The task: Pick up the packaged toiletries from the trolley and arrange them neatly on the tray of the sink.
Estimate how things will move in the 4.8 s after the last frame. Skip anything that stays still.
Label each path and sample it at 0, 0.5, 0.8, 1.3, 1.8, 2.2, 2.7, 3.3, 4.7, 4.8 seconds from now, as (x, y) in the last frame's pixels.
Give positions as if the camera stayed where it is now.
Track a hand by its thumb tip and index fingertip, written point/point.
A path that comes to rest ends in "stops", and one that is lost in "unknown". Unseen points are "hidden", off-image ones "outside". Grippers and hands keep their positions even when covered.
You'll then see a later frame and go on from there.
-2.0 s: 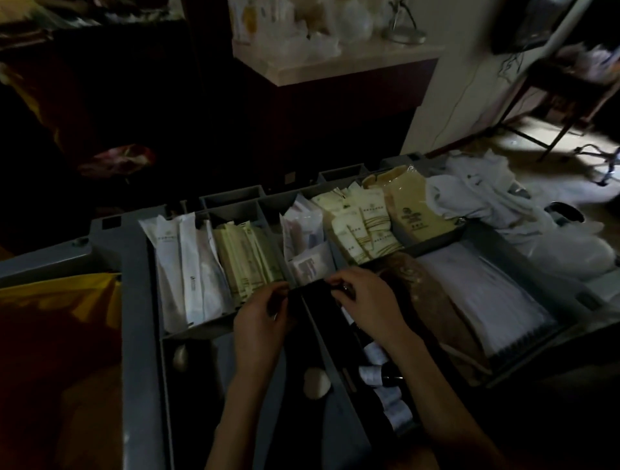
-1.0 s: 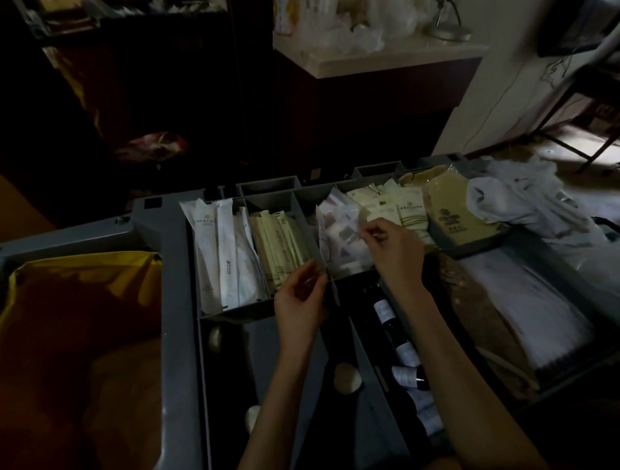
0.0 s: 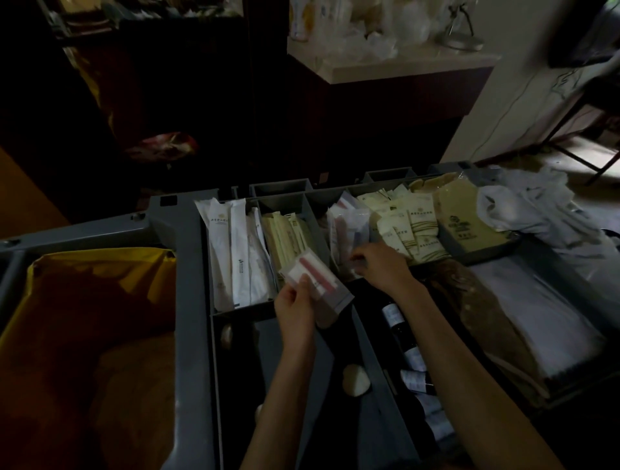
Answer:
small clear toiletry packet with red stripe: (319, 285) (318, 281) (304, 269) hidden hidden hidden hidden hidden hidden hidden
small clear toiletry packet with red and grey stripes: (355, 264) (360, 248) (322, 277) (318, 273) (329, 281) (351, 286) (506, 408) hidden hidden hidden
left hand: (304, 277)/(315, 280) (313, 280)/(316, 268) (316, 283)/(316, 266) (302, 271)/(318, 269) (310, 267)/(331, 269) (347, 288)/(349, 280) (500, 404)/(502, 404) outside unknown
right hand: (355, 262)/(349, 255) (366, 232)/(369, 228) (333, 257)/(332, 251) (329, 273)/(323, 264) (338, 283)/(334, 284) (363, 292)/(360, 293) (525, 418)/(540, 406) unknown

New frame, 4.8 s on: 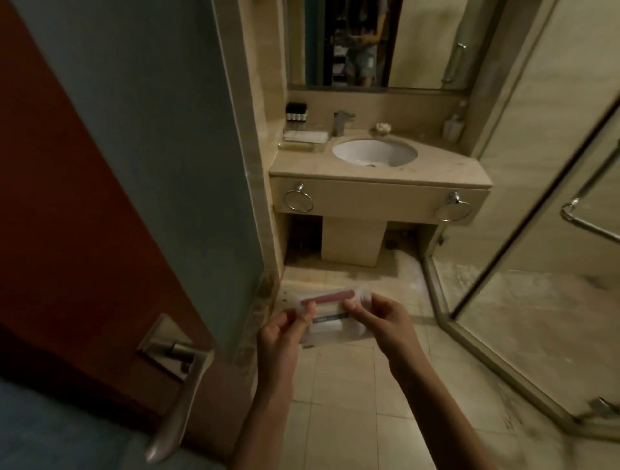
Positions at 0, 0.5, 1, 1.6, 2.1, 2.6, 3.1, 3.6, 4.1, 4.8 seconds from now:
small clear toiletry packet with red and grey stripes: (330, 315) (344, 239) (379, 163) (342, 135) (307, 118) (304, 116) (304, 122) (302, 132) (294, 128) (295, 128)
left hand: (313, 308)/(315, 308) (332, 244)/(330, 250) (366, 173)/(363, 177) (336, 141)/(336, 151) (302, 127)/(303, 130) (292, 122)/(294, 125) (296, 143)/(294, 143) (297, 144)/(294, 140) stops
right hand: (345, 303)/(341, 304) (352, 242)/(348, 247) (380, 174)/(378, 174) (344, 150)/(347, 153) (311, 132)/(312, 133) (308, 126)/(311, 130) (308, 134)/(310, 134) (305, 141)/(307, 145) (296, 135)/(301, 139) (305, 139)/(305, 140)

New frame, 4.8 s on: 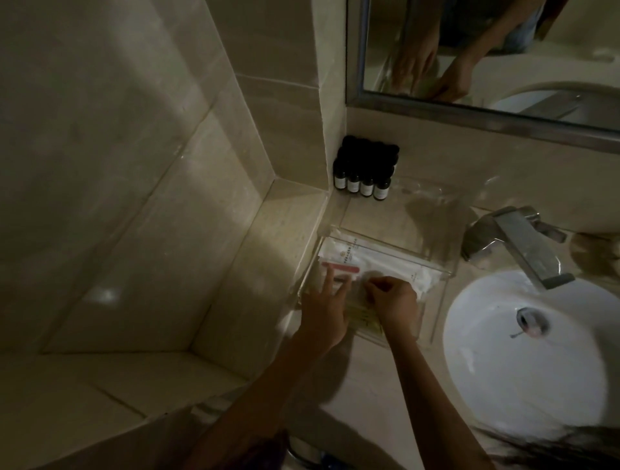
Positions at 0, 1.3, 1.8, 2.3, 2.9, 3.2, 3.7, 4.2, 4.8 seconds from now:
left hand: (341, 318)/(346, 281) (334, 339)/(334, 304) (336, 315)/(329, 289) (327, 324)/(327, 299) (329, 332)/(330, 308) (322, 341)/(318, 315) (322, 351)/(317, 323) outside outside
right hand: (369, 282)/(367, 281) (343, 278)/(351, 275) (339, 279)/(339, 273) (349, 292)/(347, 274) (352, 288)/(347, 275) (366, 297)/(360, 286) (358, 302)/(339, 293) outside outside

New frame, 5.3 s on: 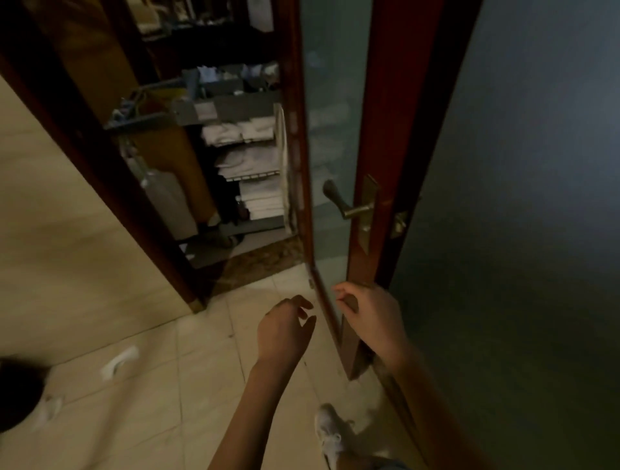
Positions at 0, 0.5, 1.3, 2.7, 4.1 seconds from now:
left hand: (313, 312)/(312, 302) (248, 250)/(245, 243) (186, 160)/(189, 161) (235, 80)/(236, 77) (225, 70)/(226, 65)
right hand: (335, 301)/(329, 286) (273, 237)/(269, 232) (210, 154)/(212, 157) (252, 80)/(250, 79) (250, 72)/(253, 76)

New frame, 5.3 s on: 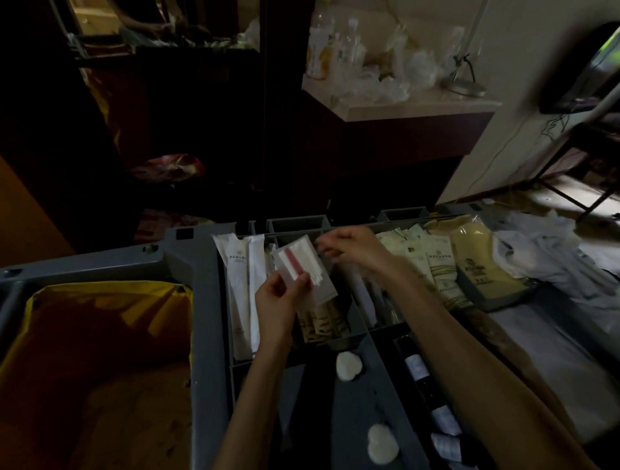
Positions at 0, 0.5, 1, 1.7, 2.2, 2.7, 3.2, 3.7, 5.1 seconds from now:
cotton swab packet with red nail file: (304, 271) (315, 276) (317, 277) (318, 280) (330, 287) (329, 292) (334, 298) (510, 460) hidden
cotton swab packet with red nail file: hidden hidden hidden (384, 241) (391, 288) (383, 311) (393, 323) outside hidden
left hand: (304, 276)/(303, 267) (313, 281)/(311, 270) (315, 281)/(312, 270) (317, 285)/(315, 273) (327, 286)/(330, 279) (326, 288)/(332, 278) (339, 290)/(338, 284) (521, 445)/(525, 445) unknown
right hand: (323, 240)/(317, 240) (352, 254)/(338, 243) (368, 256)/(353, 233) (379, 249)/(394, 236) (386, 282)/(385, 280) (378, 308)/(375, 304) (389, 320)/(384, 316) outside unknown

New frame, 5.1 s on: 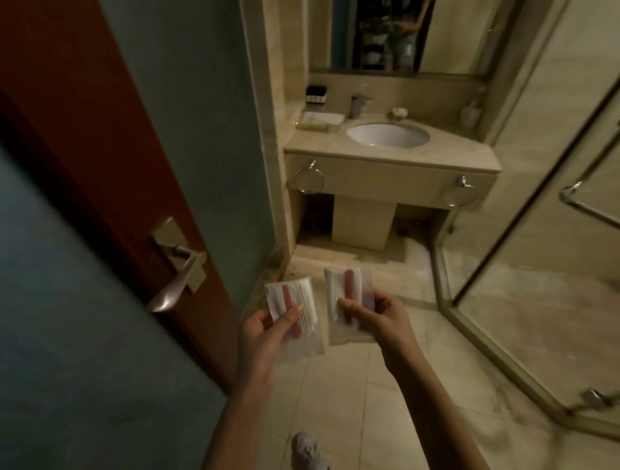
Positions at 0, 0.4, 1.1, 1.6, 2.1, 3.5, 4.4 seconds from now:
cotton swab packet with red nail file: (294, 318) (324, 232) (360, 162) (368, 133) (341, 116) (319, 114) (321, 115)
cotton swab packet with red nail file: (350, 304) (365, 227) (390, 150) (392, 128) (358, 104) (326, 120) (324, 122)
left hand: (299, 312)/(295, 303) (329, 226)/(323, 222) (366, 155)/(358, 159) (370, 129)/(365, 130) (342, 111)/(340, 114) (318, 114)/(318, 113) (320, 113)/(320, 116)
right hand: (342, 301)/(342, 298) (358, 224)/(359, 222) (385, 149)/(385, 151) (389, 126)/(388, 127) (356, 103)/(356, 104) (324, 118)/(329, 124) (326, 122)/(323, 123)

